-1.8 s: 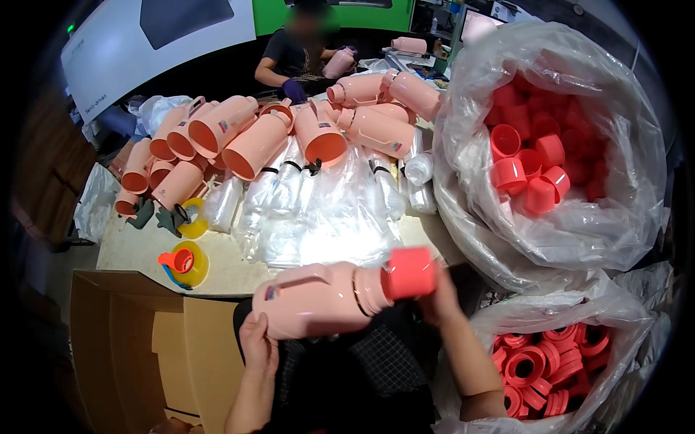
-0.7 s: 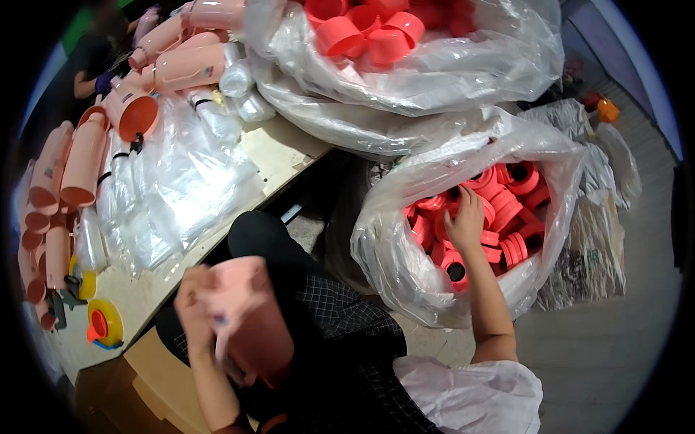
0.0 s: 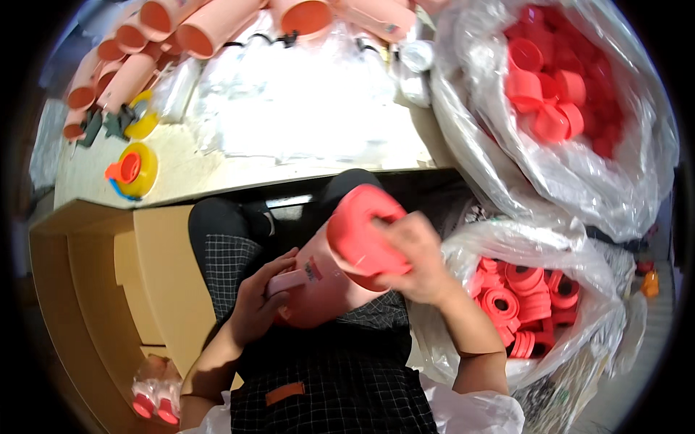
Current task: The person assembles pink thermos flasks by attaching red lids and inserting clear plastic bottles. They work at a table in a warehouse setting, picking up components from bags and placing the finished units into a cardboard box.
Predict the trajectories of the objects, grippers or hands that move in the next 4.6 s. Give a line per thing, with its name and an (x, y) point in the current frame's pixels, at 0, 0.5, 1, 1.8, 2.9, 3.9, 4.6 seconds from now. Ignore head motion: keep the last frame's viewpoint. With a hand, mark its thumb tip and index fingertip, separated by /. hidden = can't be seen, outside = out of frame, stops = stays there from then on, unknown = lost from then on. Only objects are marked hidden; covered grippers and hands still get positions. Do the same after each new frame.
pink thermos flask: (324, 282) (322, 278) (329, 286) (316, 281) (325, 277) (297, 273) (153, 346)
red threaded base ring: (369, 230) (353, 238) (377, 258) (376, 268) (375, 254) (333, 228) hidden
clear plastic bag: hidden hidden hidden (314, 114) (355, 140) (324, 244) (153, 339)
left hand: (288, 290)/(293, 258) (299, 309)/(298, 275) (302, 318)/(302, 286) (329, 150)/(326, 146) (335, 164)/(349, 177) (280, 272)/(271, 240) (130, 343)/(126, 338)
right hand: (374, 275)/(379, 221) (360, 261)/(357, 229) (360, 196)/(337, 222) (352, 233)/(334, 222) (374, 176)/(380, 175) (339, 281)/(339, 257) (274, 304)/(254, 277)

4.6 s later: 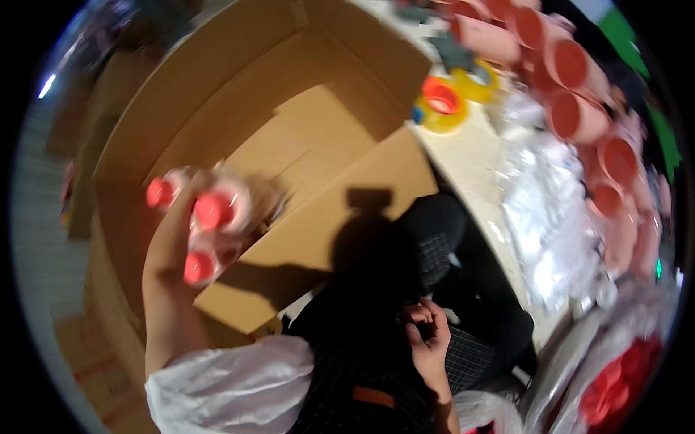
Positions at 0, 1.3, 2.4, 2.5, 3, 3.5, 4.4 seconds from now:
pink thermos flask: (230, 201) hidden hidden hidden hidden (244, 239) (244, 239)
pink thermos flask: hidden (489, 200) (487, 302) (494, 289) (465, 330) (451, 358) (443, 364)
red cup lid: (213, 209) hidden hidden hidden hidden (230, 250) (230, 250)
red cup lid: hidden hidden (513, 377) (494, 381) hidden hidden hidden
red threaded base ring: hidden hidden hidden hidden hidden (495, 364) (474, 384)
left hand: (215, 174)/(215, 166) (444, 197)/(443, 181) (460, 217)/(465, 223) (473, 182)/(475, 196) (464, 315)/(496, 294) (435, 345)/(459, 339) (419, 359)/(445, 350)
right hand: (405, 327)/(421, 299) (619, 356)/(635, 364) (496, 390)/(524, 366) (471, 396)/(504, 389) outside (473, 391)/(510, 368) (537, 414)/(537, 375)

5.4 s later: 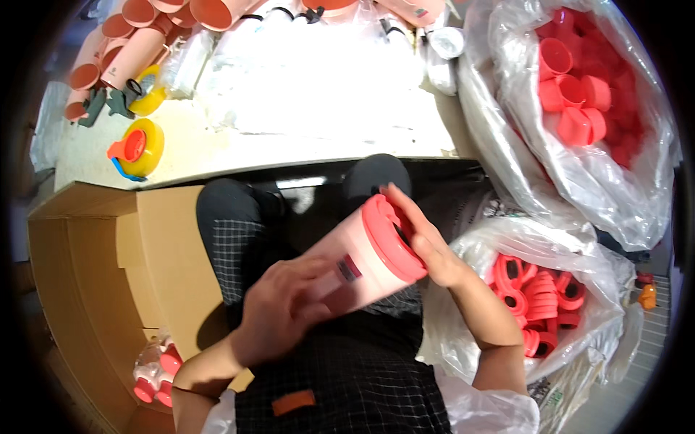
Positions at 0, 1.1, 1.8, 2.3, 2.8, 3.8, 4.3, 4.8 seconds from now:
pink thermos flask: (342, 269) (342, 260) (266, 246) (166, 310) (162, 311) (152, 313) stops
pink thermos flask: outside outside outside outside outside (302, 172) (327, 216) (314, 189)
red cup lid: hidden hidden hidden hidden hidden (545, 113) (423, 198) (408, 208)
red threaded base ring: (394, 238) (385, 238) (283, 167) hidden hidden hidden hidden hidden
clear plastic bag: hidden (370, 147) (280, 221) (164, 304) (160, 305) (150, 305) stops
left hand: (317, 304)/(321, 265) (342, 145)/(344, 143) (245, 302)/(223, 281) (144, 322)/(137, 322) (129, 280)/(114, 271) (225, 195)/(243, 178) (267, 216)/(279, 204) (252, 209)/(248, 184)
right hand: (415, 241)/(393, 194) (421, 167)/(422, 168) (300, 317)/(290, 272) (288, 266)/(272, 244) outside (531, 114)/(560, 116) (430, 217)/(450, 169) (399, 194)/(402, 183)

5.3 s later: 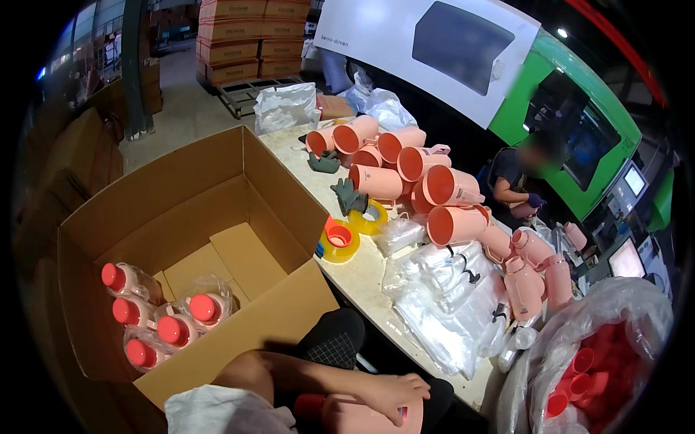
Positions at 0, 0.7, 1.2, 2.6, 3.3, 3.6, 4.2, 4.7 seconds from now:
pink thermos flask: (369, 416) (395, 414) (379, 418) (407, 406) (407, 406) (407, 406) (394, 401) (271, 274)
red cup lid: (309, 408) hidden hidden hidden hidden hidden hidden (219, 327)
red threaded base ring: hidden outside (435, 412) (466, 403) (466, 403) (466, 403) (439, 394) (305, 234)
clear plastic bag: hidden hidden hidden (449, 333) (455, 339) (446, 359) (393, 396) (260, 265)
left hand: (400, 417)/(427, 400) (366, 400)/(378, 394) (352, 406)/(363, 401) (461, 329)/(456, 335) (461, 355)/(460, 360) (450, 376)/(451, 375) (388, 387)/(408, 367) (286, 240)/(293, 227)
right hand: (399, 424)/(398, 414) outside outside/(425, 419) (445, 389)/(444, 386) (446, 384)/(449, 386) (442, 390)/(446, 387) (408, 424)/(406, 426) (282, 409)/(289, 365)

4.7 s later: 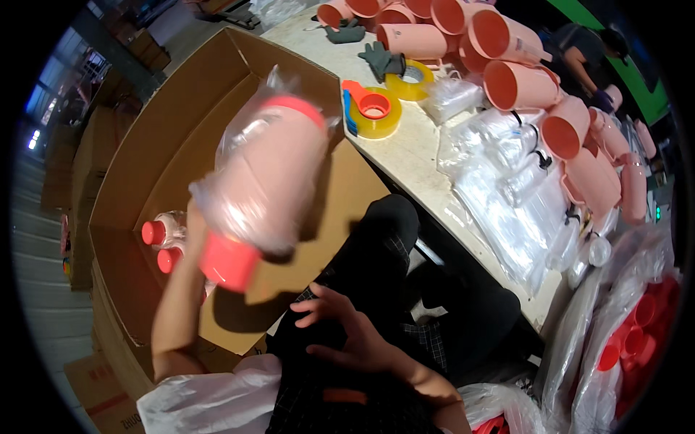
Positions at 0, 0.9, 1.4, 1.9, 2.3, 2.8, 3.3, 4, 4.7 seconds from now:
pink thermos flask: (594, 182) (584, 213) (437, 307) (461, 280) (459, 300) (462, 352) (443, 344) (425, 346) (417, 319)
red cup lid: (229, 261) (252, 210) (261, 191) stops
red cup lid: (608, 357) (608, 357) (617, 344) (508, 325) (484, 344) hidden hidden hidden hidden
red threaded base ring: hidden hidden hidden hidden hidden hidden (507, 413) (467, 360) (460, 308)
clear plastic bag: (264, 168) hidden hidden (281, 175) stops
left hand: (277, 128)/(284, 108) (321, 162)/(325, 131) (428, 263)/(434, 260) (411, 230)/(424, 232) (406, 253)/(415, 231) (471, 333)/(493, 320) (417, 318)/(434, 309) (405, 341)/(429, 314) (378, 280)/(391, 276)
right hand: (315, 343)/(318, 288) (578, 219)/(577, 224) (611, 330)/(624, 335) (540, 327)/(531, 305) (506, 333)/(495, 321) outside (489, 421)/(514, 418) (460, 377)/(492, 349) (500, 341)/(502, 337)

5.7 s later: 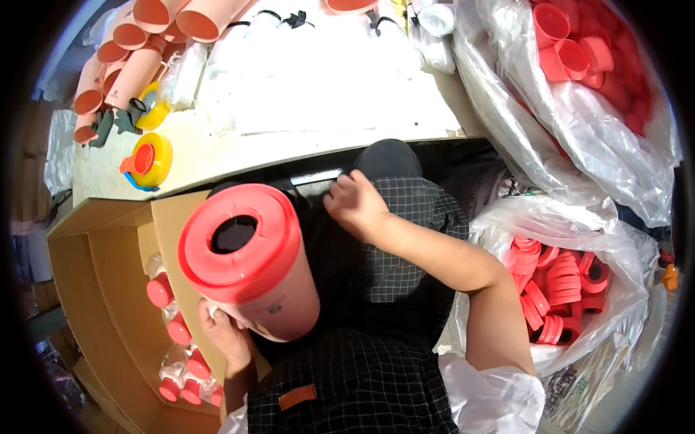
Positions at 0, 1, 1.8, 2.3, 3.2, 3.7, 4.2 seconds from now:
pink thermos flask: (271, 293) (334, 254) (334, 254) (186, 268) hidden hidden hidden
pink thermos flask: (214, 16) (214, 16) (214, 16) (214, 16) outside (223, 131) (303, 162)
red cup lid: hidden hidden (283, 296) (238, 327) hidden hidden hidden
red cup lid: hidden hidden hidden hidden hidden (574, 53) (561, 79)
red threaded base ring: (239, 241) (391, 217) (391, 217) (134, 222) hidden hidden hidden
clear plastic bag: hidden (338, 89) (387, 158) (174, 254) hidden hidden hidden
left hand: (209, 305)/(214, 293) (333, 92)/(332, 97) (335, 165)/(333, 153) (205, 301)/(198, 290) (114, 233)/(99, 228) (200, 183)/(201, 170) (228, 188)/(237, 167)
right hand: (338, 204)/(335, 199) (371, 166)/(360, 169) (445, 183)/(439, 176) (277, 327)/(252, 296) (231, 14)/outside (509, 63)/(525, 54) (544, 96)/(552, 93)

